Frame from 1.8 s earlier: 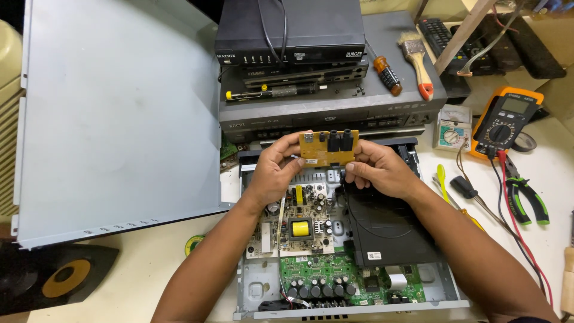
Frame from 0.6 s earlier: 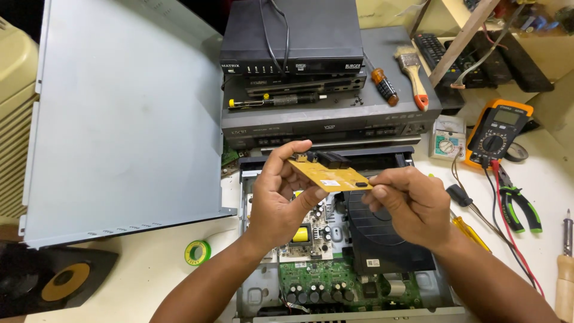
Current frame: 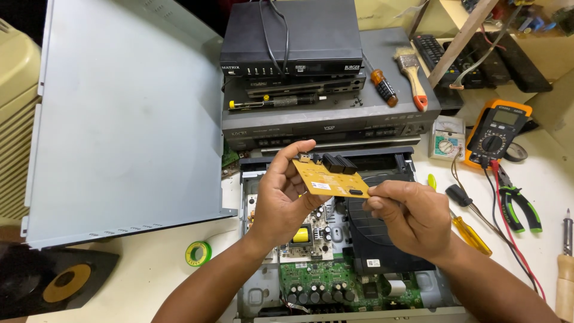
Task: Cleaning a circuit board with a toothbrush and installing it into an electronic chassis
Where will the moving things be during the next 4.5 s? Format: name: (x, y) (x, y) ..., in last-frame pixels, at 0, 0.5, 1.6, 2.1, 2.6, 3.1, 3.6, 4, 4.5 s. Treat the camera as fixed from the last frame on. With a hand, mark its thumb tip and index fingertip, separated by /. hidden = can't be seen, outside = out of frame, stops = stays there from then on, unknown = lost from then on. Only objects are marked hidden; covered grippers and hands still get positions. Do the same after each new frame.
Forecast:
small green and tan circuit board: (330, 177) (332, 178) (352, 174) (351, 173) (333, 170) (337, 175) stops
left hand: (328, 193)/(310, 144) (332, 206)/(309, 137) (331, 184)/(341, 178) (327, 180)/(339, 173) (314, 180)/(312, 139) (320, 177)/(316, 150) (333, 196)/(315, 141) (332, 195)/(315, 143) (334, 203)/(315, 143)
right hand: (373, 196)/(369, 189) (371, 200)/(366, 197) (392, 148)/(386, 153) (394, 149)/(385, 149) (376, 175)/(371, 165) (381, 172)/(375, 176) stops

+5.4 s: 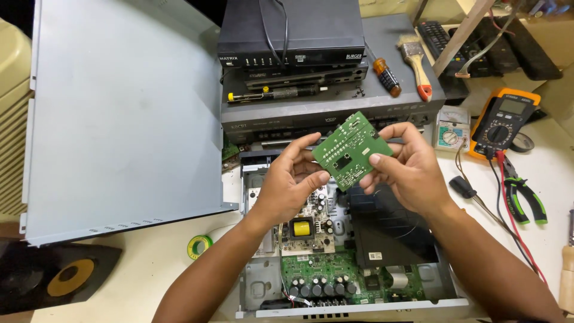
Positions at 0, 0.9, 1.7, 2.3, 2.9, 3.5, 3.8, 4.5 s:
small green and tan circuit board: (352, 151) (367, 189) (374, 200) (373, 203) (377, 210) (375, 214) (374, 212) (366, 200)
left hand: (328, 175)/(319, 136) (342, 188)/(339, 158) (350, 207)/(350, 174) (346, 214)/(350, 178) (341, 199)/(346, 170) (361, 235)/(358, 180) (359, 239)/(361, 188) (351, 234)/(355, 177)
right hand: (373, 158)/(378, 137) (392, 179)/(386, 166) (390, 213)/(387, 171) (397, 199)/(389, 174) (400, 204)/(389, 182) (399, 236)/(391, 184) (395, 252)/(382, 189) (386, 239)/(379, 171)

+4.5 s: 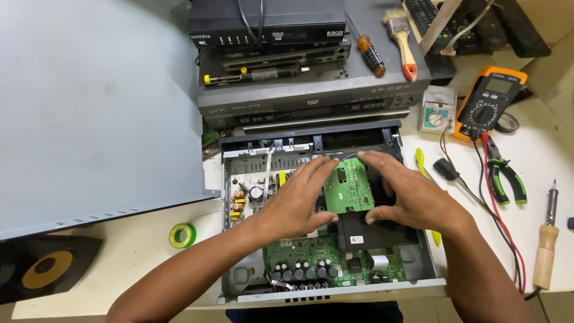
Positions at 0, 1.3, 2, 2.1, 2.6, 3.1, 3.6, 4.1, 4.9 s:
small green and tan circuit board: (347, 186) (304, 140) (314, 107) (311, 115) (304, 127) stops
left hand: (331, 220)/(336, 162) (294, 171)/(293, 118) (293, 129)/(284, 100) (284, 133)/(283, 104) (282, 139)/(279, 114) (283, 140)/(276, 107) (281, 139)/(280, 102) (278, 137)/(285, 109) (300, 289)/(310, 262)
right hand: (368, 224)/(361, 155) (365, 192)/(366, 148) (340, 107)/(340, 90) (336, 112)/(341, 93) (329, 127)/(327, 106) (328, 126)/(328, 104) (327, 125)/(326, 103) (327, 126)/(324, 105) (418, 288)/(425, 230)

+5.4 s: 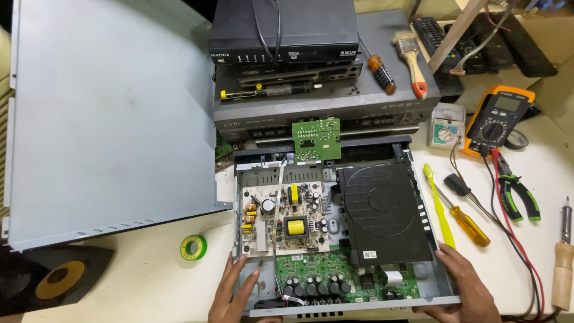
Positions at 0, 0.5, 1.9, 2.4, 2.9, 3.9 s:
wooden-handled soldering iron: (564, 252) (564, 252) (564, 252) (568, 245) outside (543, 224)
left hand: (277, 316)/(262, 271) (280, 317)/(265, 279) (283, 223)/(274, 182) (254, 242)/(247, 213) (255, 238)/(249, 214) (252, 233)/(249, 214)
right hand: (418, 312)/(440, 252) (419, 312)/(440, 252) (399, 208)/(400, 183) (541, 271)/(557, 265) outside outside/(553, 233)

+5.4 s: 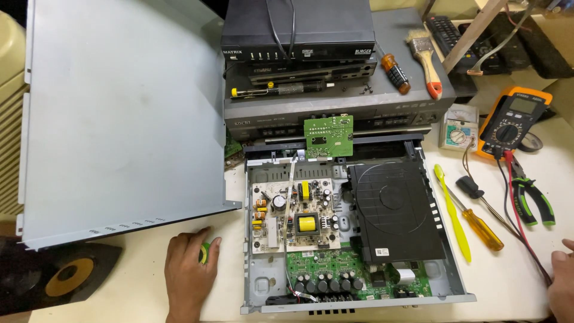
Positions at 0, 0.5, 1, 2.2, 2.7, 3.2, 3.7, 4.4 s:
green solder spool: (204, 253) (204, 254) (207, 253) (206, 249) (207, 249) (207, 251) (192, 247) (192, 247)
brown test leads with probes: (493, 212) (493, 212) (496, 212) (501, 214) (501, 219) (538, 211) (522, 208) (374, 206)
left hand: (216, 239)/(208, 227) (214, 238)/(214, 233) (217, 239)/(216, 234) (217, 238)/(215, 231) (218, 239)/(217, 232) (217, 239)/(215, 233) (263, 254)/(255, 233) (305, 202)/(315, 204)

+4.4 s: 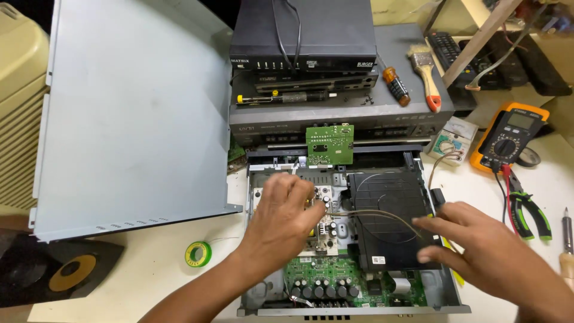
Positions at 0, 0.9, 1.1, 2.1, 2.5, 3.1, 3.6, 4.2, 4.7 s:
brown test leads with probes: (372, 214) (366, 192) (367, 180) (355, 185) (362, 176) (366, 163) (369, 164) (364, 179) (356, 175)
left hand: (305, 207)/(315, 209) (327, 168)/(336, 160) (323, 161)/(326, 149) (319, 155)/(320, 156) (317, 154)/(322, 155) (313, 154)/(321, 156) (313, 154)/(314, 151) (306, 139)/(307, 138) (307, 141)/(309, 141)
right hand: (425, 251)/(421, 225) (343, 158)/(333, 151) (333, 160)/(334, 151) (321, 166)/(325, 154) (321, 163)/(326, 158) (332, 149)/(338, 145) (341, 145)/(342, 138) (332, 139)/(327, 137) (327, 140)/(323, 139)

